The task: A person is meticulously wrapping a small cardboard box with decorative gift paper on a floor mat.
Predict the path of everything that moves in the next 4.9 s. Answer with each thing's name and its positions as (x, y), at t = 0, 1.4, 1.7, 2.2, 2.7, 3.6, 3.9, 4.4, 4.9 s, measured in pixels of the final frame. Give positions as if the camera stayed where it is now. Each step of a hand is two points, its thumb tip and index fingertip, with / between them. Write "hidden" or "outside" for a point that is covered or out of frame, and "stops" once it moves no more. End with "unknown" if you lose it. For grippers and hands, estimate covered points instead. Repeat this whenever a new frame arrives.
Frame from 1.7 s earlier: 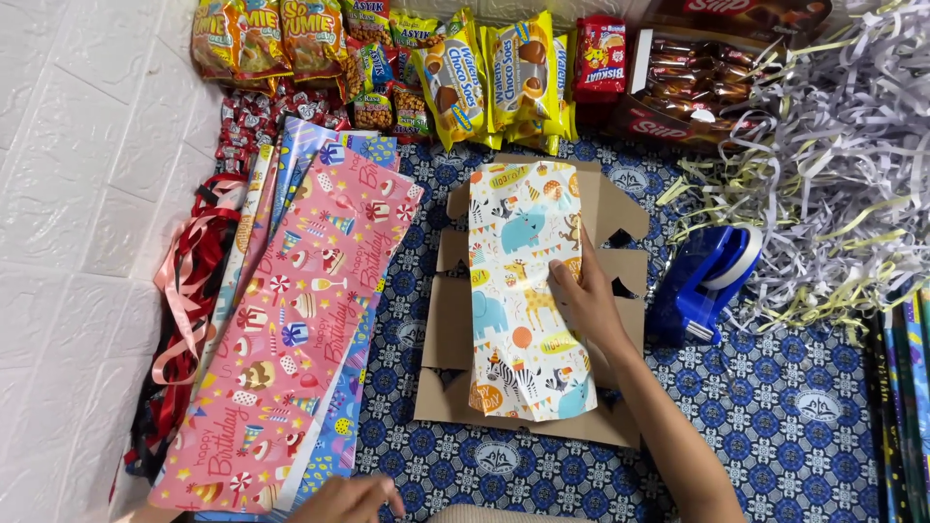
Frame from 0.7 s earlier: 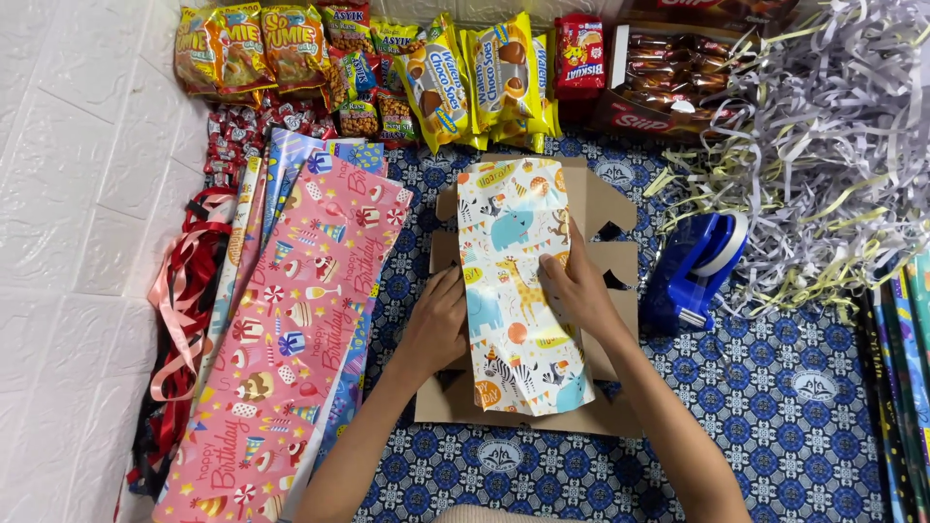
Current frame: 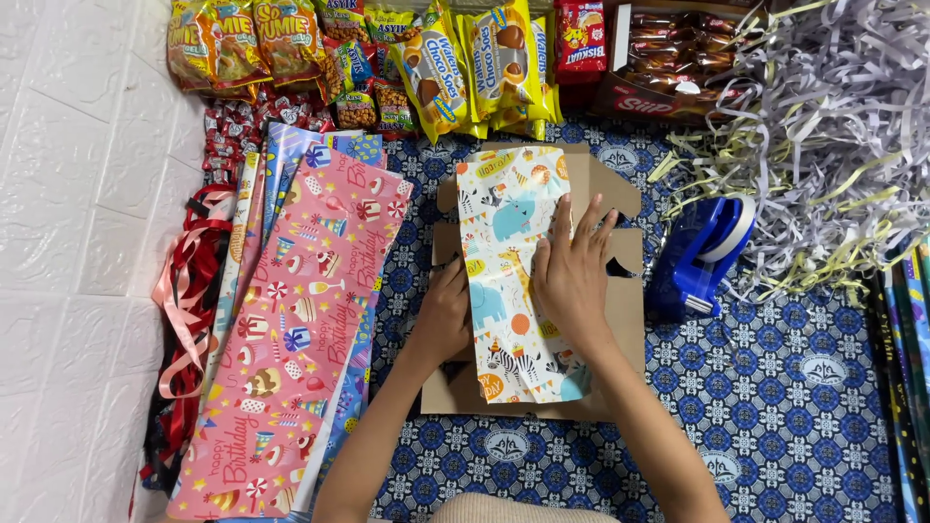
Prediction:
box in animal-print wrapping paper: (517, 276) (521, 268) (523, 272) (541, 269) (531, 271) (530, 264) stops
left hand: (490, 302)/(488, 280) (475, 282)/(475, 273) (483, 295)/(486, 295) (477, 297)/(507, 269) (488, 294)/(520, 270) (511, 314)/(505, 269) (505, 308)/(504, 261) (462, 281)/(472, 280) (439, 246)/(439, 234)
right hand: (546, 242)/(565, 193) (439, 292)/(487, 218) (501, 313)/(507, 238) (688, 234)/(687, 218) (582, 247)/(570, 217) (495, 281)/(494, 242) (491, 280)/(492, 240) (475, 265)/(481, 249) (493, 284)/(480, 242)

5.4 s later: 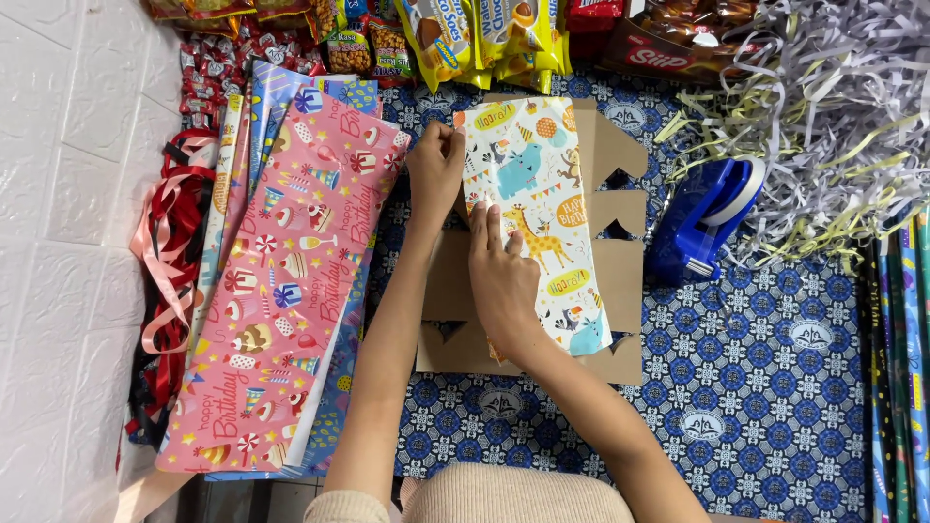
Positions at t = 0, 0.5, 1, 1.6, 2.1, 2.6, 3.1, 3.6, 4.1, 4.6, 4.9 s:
box in animal-print wrapping paper: (529, 227) (533, 224) (534, 224) (536, 224) (537, 225) (549, 221) (558, 213) (563, 212) (557, 214) (544, 198) (534, 215)
left hand: (455, 127)/(457, 147) (456, 133)/(462, 146) (461, 134)/(463, 145) (504, 198)/(516, 182) (476, 220)/(516, 210) (486, 226)/(510, 209) (511, 223)/(522, 206) (511, 229)/(527, 210) (510, 220)/(527, 205) (503, 234)/(523, 215) (497, 258)/(504, 236)
right hand: (497, 259)/(481, 205) (503, 258)/(478, 215) (494, 274)/(475, 235) (489, 279)/(480, 245) (494, 283)/(483, 248) (534, 288)/(500, 254) (562, 292)/(526, 239) (545, 282)/(537, 237) (589, 196)/(594, 171) (585, 180)/(570, 158) (539, 189)/(528, 169)

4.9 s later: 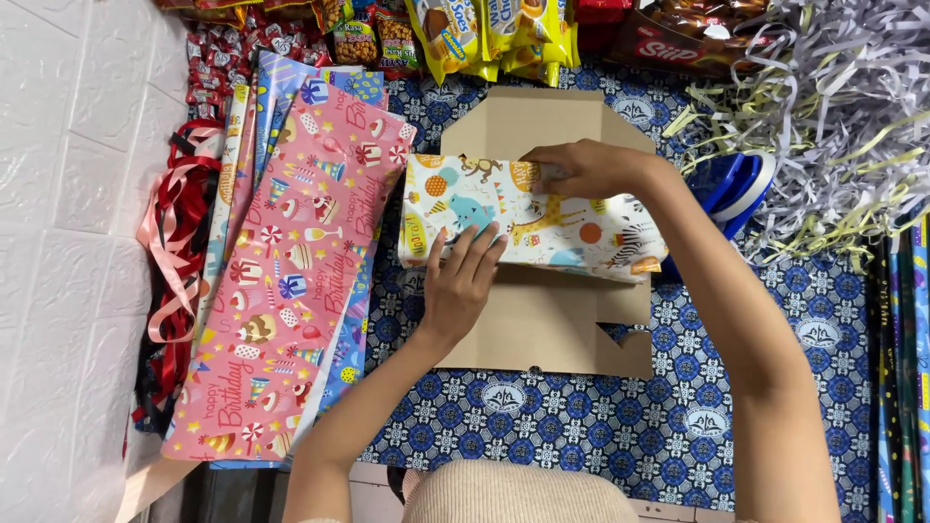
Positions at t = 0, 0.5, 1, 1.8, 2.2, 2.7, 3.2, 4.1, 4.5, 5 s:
left hand: (498, 257)/(505, 236) (504, 261)/(505, 235) (528, 301)/(533, 270) (521, 280)/(534, 260) (509, 298)/(524, 279) (514, 312)/(522, 284) (518, 311)/(538, 283) (522, 318)/(538, 296) (523, 318)/(532, 301) (520, 309)/(532, 289)
right hand: (541, 189)/(529, 168) (553, 267)/(519, 221) (583, 216)/(554, 193) (566, 251)/(536, 228) (554, 274)/(521, 243) (546, 283)/(518, 245) (552, 286)/(523, 253) stops

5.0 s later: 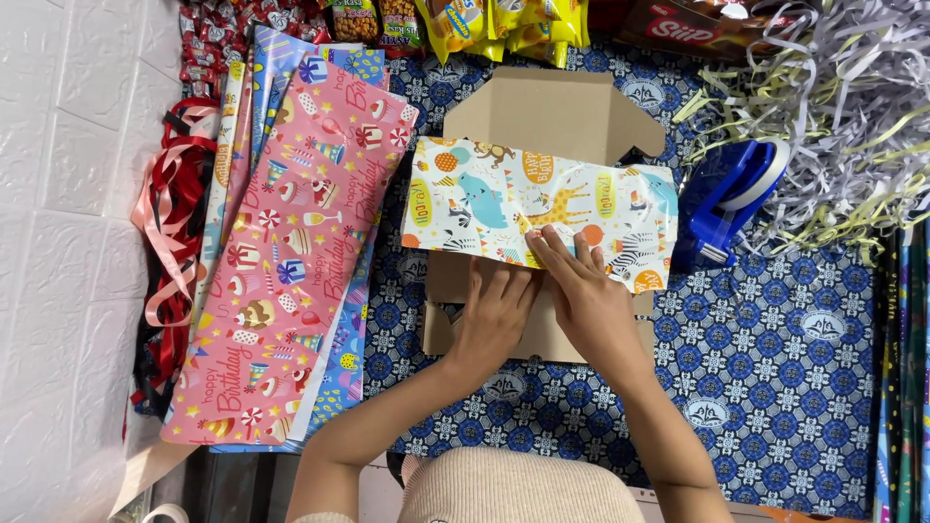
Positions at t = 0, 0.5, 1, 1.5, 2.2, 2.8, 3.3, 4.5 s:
box in animal-print wrapping paper: (541, 209) (541, 211) (542, 213) (539, 209) (538, 206) (541, 195) (546, 191) hidden
left hand: (524, 292)/(537, 272) (520, 301)/(530, 282) (507, 299)/(527, 274) (515, 266)/(530, 220) (509, 248)/(531, 217) (528, 254)/(536, 204) (520, 236)/(540, 202) unknown
right hand: (559, 273)/(527, 239) (552, 279)/(522, 241) (548, 284)/(520, 241) (540, 286)/(517, 241) (537, 257)/(534, 235) (550, 240)/(543, 219) (556, 238)/(547, 215) (738, 243)/(722, 253)

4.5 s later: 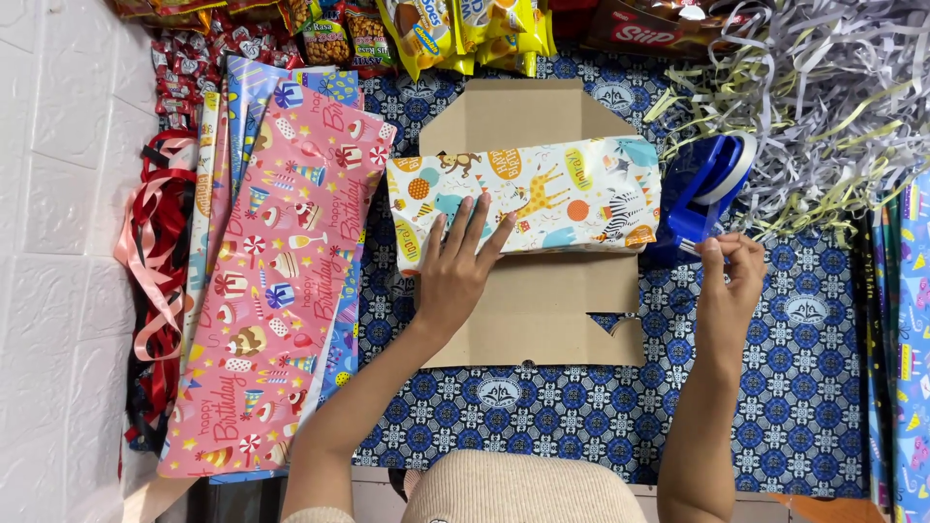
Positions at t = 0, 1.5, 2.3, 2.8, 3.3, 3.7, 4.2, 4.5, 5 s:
right hand: (710, 240)/(695, 251) (680, 264)/(672, 262) (529, 272)/(527, 265) (531, 266)/(523, 258) (538, 267)/(523, 254) (538, 269)/(524, 252) (540, 271)/(523, 254) stops

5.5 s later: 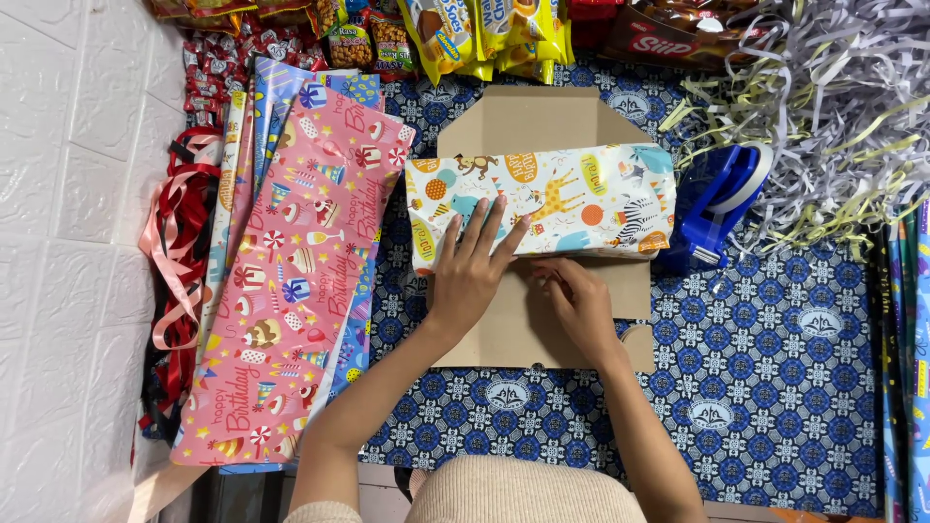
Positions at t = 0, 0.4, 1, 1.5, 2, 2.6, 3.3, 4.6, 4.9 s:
box in animal-print wrapping paper: (538, 206) (536, 213) (539, 215) (551, 191) (530, 226) (529, 225) (533, 216) (536, 234) (538, 233)
right hand: (549, 282)/(529, 267) (576, 248)/(574, 197) (559, 270)/(528, 169) (620, 243)/(591, 226) (583, 252)/(555, 231) (586, 253)/(578, 219) (603, 233)/(594, 204) (510, 112)/(535, 121) (510, 111)/(536, 122)

